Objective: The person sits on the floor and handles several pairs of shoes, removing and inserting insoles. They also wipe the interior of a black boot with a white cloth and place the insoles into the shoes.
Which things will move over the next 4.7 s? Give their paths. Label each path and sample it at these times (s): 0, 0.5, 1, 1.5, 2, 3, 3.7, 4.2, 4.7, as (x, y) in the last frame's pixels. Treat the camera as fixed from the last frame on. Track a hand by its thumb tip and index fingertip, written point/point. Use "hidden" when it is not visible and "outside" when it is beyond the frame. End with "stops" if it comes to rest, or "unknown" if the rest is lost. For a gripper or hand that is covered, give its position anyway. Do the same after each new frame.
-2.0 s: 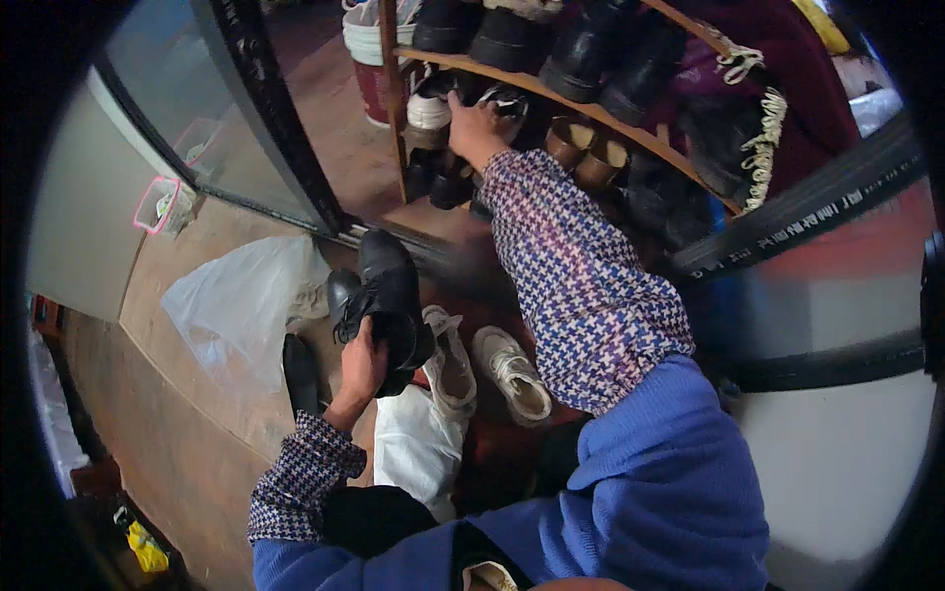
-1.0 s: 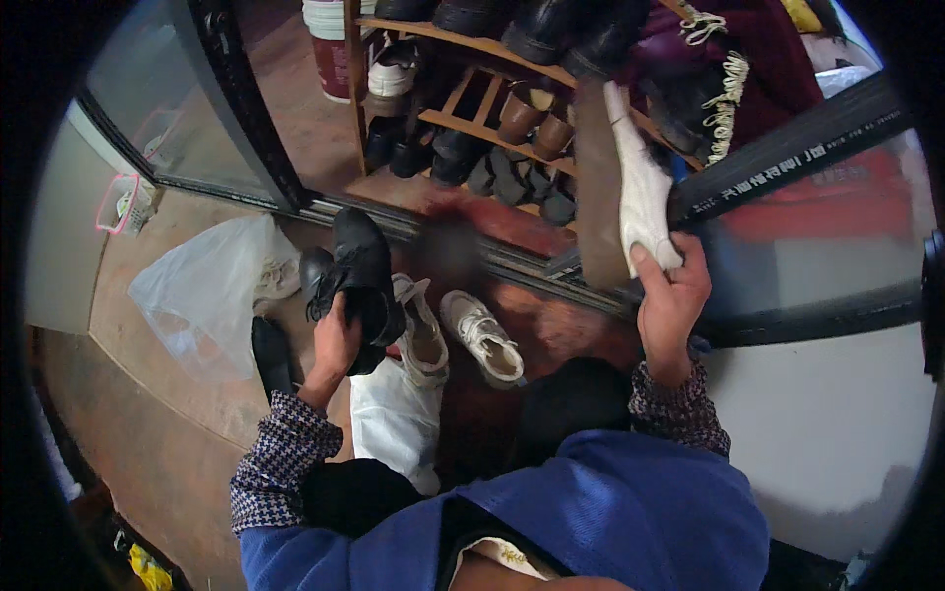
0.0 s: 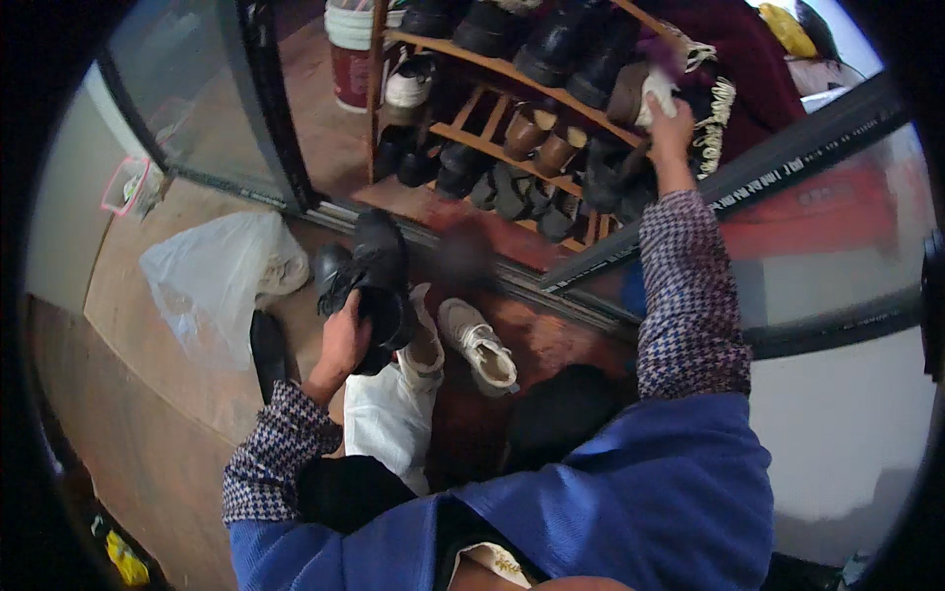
pair of black lace-up shoes: (368, 284) (360, 283) (369, 291) (375, 287) (376, 285) (406, 210) hidden hidden hidden
white sneaker with brown sole: (409, 86) (409, 86) (433, 96) (654, 150) (643, 88) (650, 63) hidden hidden hidden
white and grey running sneaker: (477, 346) (477, 346) (477, 346) (477, 346) (477, 346) (477, 346) (477, 346) (477, 346) (446, 317)
left hand: (368, 318)/(360, 290) (360, 319)/(351, 290) (360, 330)/(350, 302) (372, 323)/(364, 295) (375, 323)/(365, 294) (392, 251)/(395, 220) (456, 101)/(457, 90) (387, 251)/(387, 232) (384, 442)/(365, 418)
right hand: (650, 93)/(668, 96) (499, 101)/(503, 73) (411, 118)/(430, 99) (658, 206)/(682, 202) (651, 74)/(657, 65) (522, 282)/(509, 259) (533, 343)/(520, 333) (504, 392)/(486, 383) (458, 357)/(441, 347)

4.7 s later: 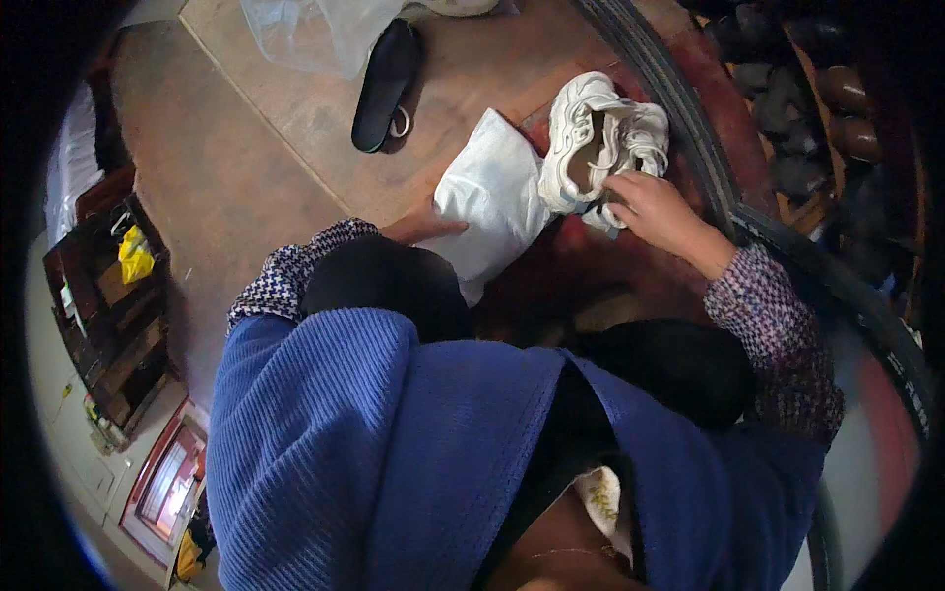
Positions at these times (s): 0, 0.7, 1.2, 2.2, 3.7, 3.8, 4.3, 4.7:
white shoe bag with shoes inside: (490, 199) (445, 146) (468, 136) (466, 168) (473, 139) (475, 137) (470, 141) (469, 149)
white and grey running sneaker: (580, 142) (570, 65) stops
left hand: (467, 228)/(463, 188) (432, 166)/(452, 155) (435, 139)/(451, 130) (428, 271)/(428, 243) (412, 188)/(426, 164) (414, 180)/(431, 157) (402, 188)/(424, 176) (410, 166)/(387, 138)
right hand: (617, 209)/(608, 186) (536, 154)/(547, 152) (504, 144)/(508, 137) (444, 250)/(444, 238) (457, 150)/(452, 143) (454, 148)/(448, 141) (460, 153)/(451, 149) (429, 249)/(423, 240)

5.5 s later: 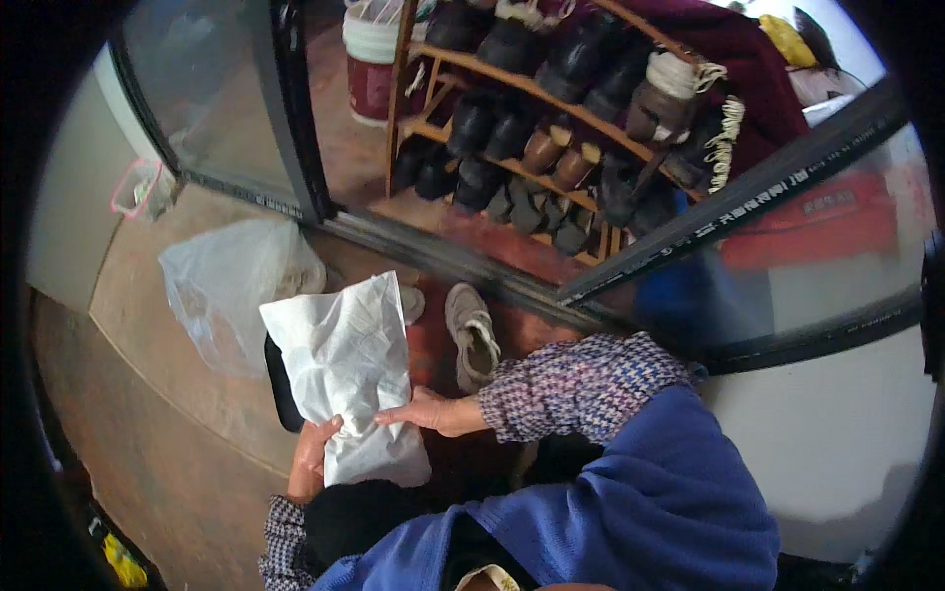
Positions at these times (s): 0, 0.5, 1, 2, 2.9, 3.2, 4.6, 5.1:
white shoe bag with shoes inside: (349, 372) (454, 163) (582, 156) (633, 3) (686, 47) (686, 47) hidden hidden
maroon fringed blanket: (731, 62) (731, 62) (739, 55) (763, 66) (781, 114) (790, 139) (770, 51) (732, 115)
black lace-up leather boot: hidden hidden hidden hidden hidden (757, 75) (807, 145) (654, 280)
left hand: (339, 419)/(336, 390) (442, 172)/(456, 174) outside unknown
right hand: (377, 413)/(378, 391) (495, 233)/(480, 205) (637, 234)/(622, 200) outside (757, 17)/(750, 31) (783, 51)/(791, 55) (875, 175)/(874, 144) (763, 287)/(749, 272)

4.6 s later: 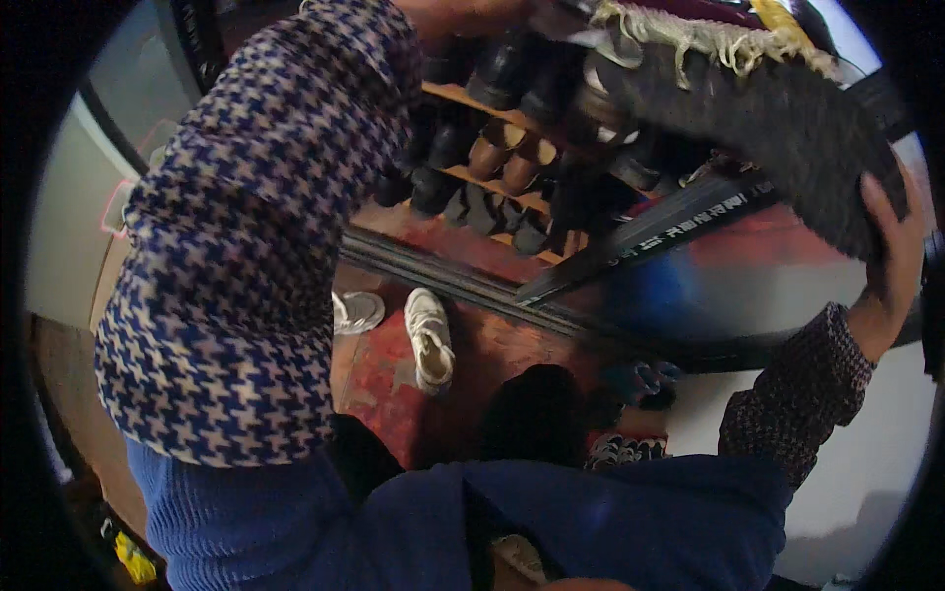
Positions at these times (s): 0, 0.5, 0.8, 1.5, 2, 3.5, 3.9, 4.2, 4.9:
maroon fringed blanket: (709, 15) (624, 110) (624, 110) hidden hidden hidden hidden hidden hidden
black lace-up leather boot: (768, 133) (529, 316) (400, 323) (343, 398) (322, 396) (315, 392) (324, 384) (326, 383) (331, 391)
left hand: (537, 2)/outside (398, 102)/(414, 71) (330, 316)/(341, 295) (335, 395)/(341, 394) (323, 432)/(310, 413) (334, 437)/(340, 431) (356, 398)/(358, 398) (355, 395)/(357, 395) (361, 402)/(363, 401)
right hand: (863, 177)/(864, 134) (664, 329)/(642, 313) (482, 304)/(454, 300) (335, 407)/(328, 379) (307, 387)/(321, 378) (310, 397)/(325, 393) (312, 416)/(325, 411) (318, 420)/(327, 413) (323, 412)/(334, 407)

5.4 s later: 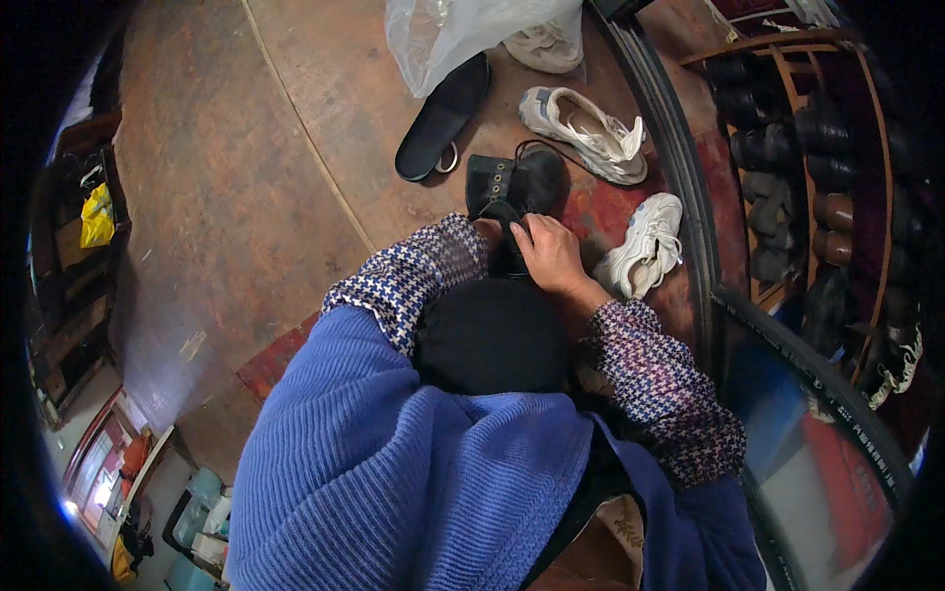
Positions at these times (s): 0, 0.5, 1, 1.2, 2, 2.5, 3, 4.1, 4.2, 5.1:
black insole: (442, 118) (442, 118) (442, 118) (442, 118) (442, 118) (442, 118) (458, 116) (381, 200) (370, 215) (387, 256)
left hand: (518, 231)/(514, 228) (516, 232)/(513, 230) (511, 236)/(508, 232) (493, 246)/(491, 238) (489, 231)/(487, 230) (470, 206)/(471, 195) (456, 154)/(436, 143) (386, 238)/(385, 229) (383, 247)/(381, 236) (381, 298)/(381, 291)
right hand: (515, 226)/(527, 227) (519, 223)/(530, 226) (529, 214)/(539, 221) (533, 206)/(543, 219) (532, 203)/(539, 212) (527, 212)/(539, 221) (534, 242)/(542, 234) (603, 206)/(598, 197) (589, 200)/(583, 191) (631, 230)/(629, 225)

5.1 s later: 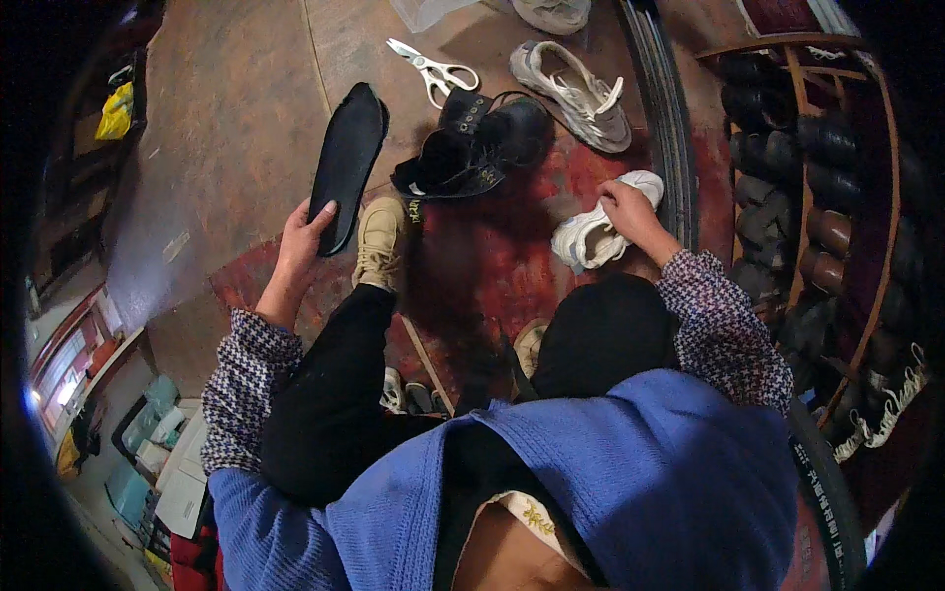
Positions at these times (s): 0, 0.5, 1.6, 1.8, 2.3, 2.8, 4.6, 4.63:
white and grey running sneaker: (570, 95) (567, 91) (569, 70) (572, 69) (567, 63) (517, 143) (515, 129) (515, 129)
white and grey running sneaker: (605, 223) (578, 249) stops
black insole: (347, 165) (389, 125) (387, 121) (382, 123) (312, 277) stops
left hand: (333, 204)/(336, 200) (372, 152)/(366, 138) (368, 149)/(359, 127) (358, 137)/(350, 108) (466, 81)/(472, 42) (465, 96)/(467, 62) (433, 142)/(453, 139) (435, 147)/(455, 144)
right hand: (603, 198)/(603, 193) (561, 71)/(557, 65) (551, 65)/(554, 64) (556, 59)/(559, 52) (538, 44)/(547, 33) (500, 130)/(505, 120) (479, 199)/(513, 170) (485, 181)/(513, 154)

